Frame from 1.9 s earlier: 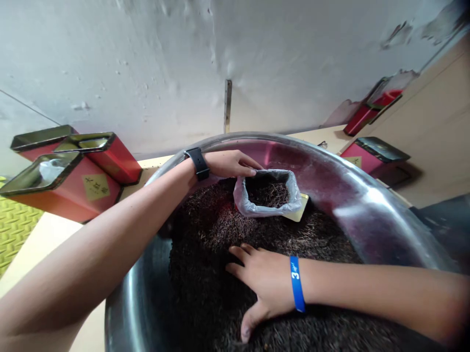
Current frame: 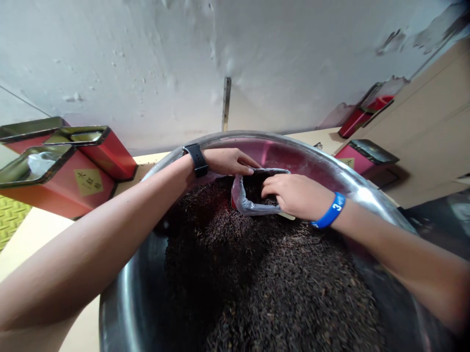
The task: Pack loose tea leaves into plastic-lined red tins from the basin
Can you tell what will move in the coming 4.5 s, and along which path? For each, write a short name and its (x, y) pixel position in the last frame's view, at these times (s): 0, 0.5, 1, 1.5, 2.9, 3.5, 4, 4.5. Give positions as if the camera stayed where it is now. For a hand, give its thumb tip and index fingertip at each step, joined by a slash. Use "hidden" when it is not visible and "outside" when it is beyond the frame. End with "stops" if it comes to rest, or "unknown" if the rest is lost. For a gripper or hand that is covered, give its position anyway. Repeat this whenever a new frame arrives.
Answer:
red tea tin: (258, 198) (258, 198) (258, 198) (258, 198) (258, 198) (258, 198) (258, 198) (256, 186)
clear plastic liner bag: (258, 194) (265, 191) (263, 190) (263, 189) (262, 184) (261, 185) (252, 179) (259, 175)
left hand: (252, 175)/(264, 170) (252, 174)/(263, 170) (251, 173)/(261, 169) (252, 173)/(262, 170) (247, 169)/(260, 165) (247, 169)/(259, 166) (247, 161)/(252, 161) (246, 149)/(245, 173)
right hand: (277, 194)/(262, 199) (247, 292)/(234, 253) outside/(263, 281) (262, 270)/(258, 250) outside/(208, 288) (236, 313)/(218, 280) (259, 171)/(247, 161) (274, 158)/(271, 172)

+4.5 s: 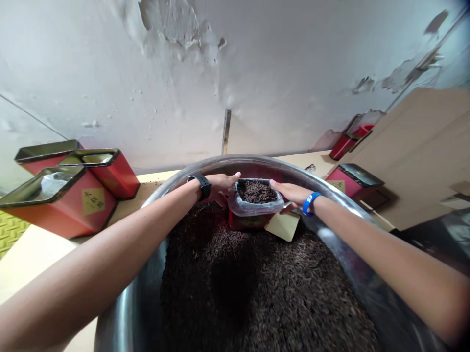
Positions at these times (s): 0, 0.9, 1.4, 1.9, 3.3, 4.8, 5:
clear plastic liner bag: (256, 197) (262, 182) (265, 183) (264, 182) (259, 180) (266, 180) (265, 186)
left hand: (244, 173)/(243, 194) (247, 163)/(252, 163) (244, 171)/(250, 164) (242, 162)/(249, 160) (250, 185)/(259, 179) (266, 191)/(267, 182) (256, 185)/(262, 187)
right hand: (269, 181)/(267, 193) (276, 172)/(280, 173) (232, 294)/(219, 264) (227, 333)/(223, 329) (274, 188)/(267, 180) (268, 176)/(262, 173) (272, 176)/(266, 168)

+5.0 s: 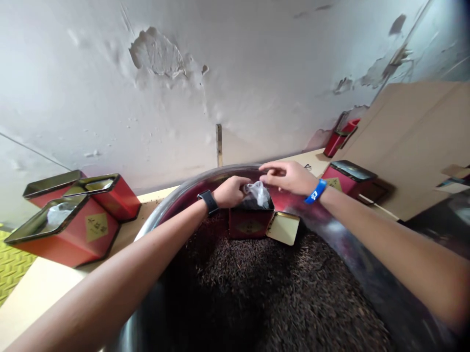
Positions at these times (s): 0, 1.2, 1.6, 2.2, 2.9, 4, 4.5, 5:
square tin lid: (283, 228) (283, 228) hidden hidden (276, 201) (244, 196) (245, 203) (251, 201)
left hand: (249, 194)/(255, 195) (248, 189)/(258, 184) (239, 192)/(245, 185) (244, 197)/(241, 199) (243, 199)/(244, 200) (234, 183)/(234, 192) (239, 186)/(236, 193) (238, 183)/(235, 192)
right hand: (261, 185)/(256, 177) (274, 193)/(280, 197) unknown

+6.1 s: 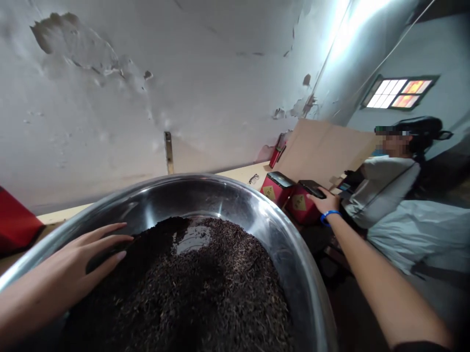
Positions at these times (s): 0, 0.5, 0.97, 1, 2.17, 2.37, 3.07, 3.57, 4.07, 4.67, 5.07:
red tea tin: (305, 202) (291, 196) stops
red tea tin: outside outside outside outside (84, 205) (117, 195) (189, 223) stops
square tin lid: (311, 188) (292, 180) (295, 185) stops
square tin lid: hidden hidden hidden hidden hidden hidden hidden hidden (161, 205) (150, 221) (151, 236)
clear plastic liner bag: outside outside outside outside (108, 167) (143, 156) (203, 212) (204, 201) (195, 205) (190, 203) (193, 200)
right hand: (310, 195)/(321, 190) (287, 182)/(288, 184) (195, 280)/(192, 259) (195, 279)/(191, 258) (185, 220)/(169, 209) (213, 190)/(206, 170) (208, 216)/(203, 209) (209, 185)/(213, 189) (203, 194)/(206, 196) (206, 195)/(202, 197) (199, 198)/(197, 182)

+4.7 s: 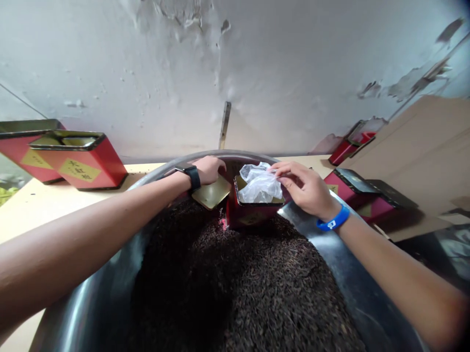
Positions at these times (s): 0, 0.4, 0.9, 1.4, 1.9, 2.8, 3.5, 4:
square tin lid: (211, 192) (217, 208) stops
clear plastic liner bag: (259, 183) (261, 180) (268, 184) (267, 180) (269, 183) (260, 190) (262, 193) (256, 185)
left hand: (219, 170)/(227, 172) (244, 169)/(248, 173) (270, 187)/(280, 169) (267, 192)/(259, 193) (253, 193)/(248, 190) (251, 203)/(244, 186) (244, 211)/(246, 178) (238, 194)/(235, 180)
right hand: (283, 178)/(277, 179) (277, 180)/(276, 160) (283, 177)/(280, 174) (282, 182)/(277, 180) (295, 180)/(271, 164) (275, 202)/(266, 178) (281, 208)/(268, 178) (262, 207)/(275, 178)

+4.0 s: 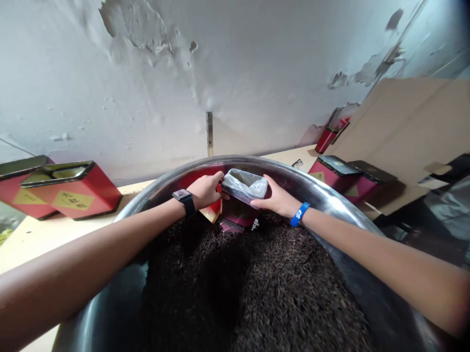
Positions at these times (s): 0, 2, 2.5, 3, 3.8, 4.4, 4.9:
red tea tin: (241, 200) (244, 203) (254, 211) (257, 206) (255, 210) (253, 208) (249, 211)
clear plastic liner bag: (245, 185) (249, 195) (254, 207) (254, 202) (254, 204) (254, 203) (249, 208)
left hand: (229, 196)/(224, 184) (229, 185)/(233, 188) (233, 191)/(242, 188) (236, 191)/(244, 189) (236, 194)/(246, 189) stops

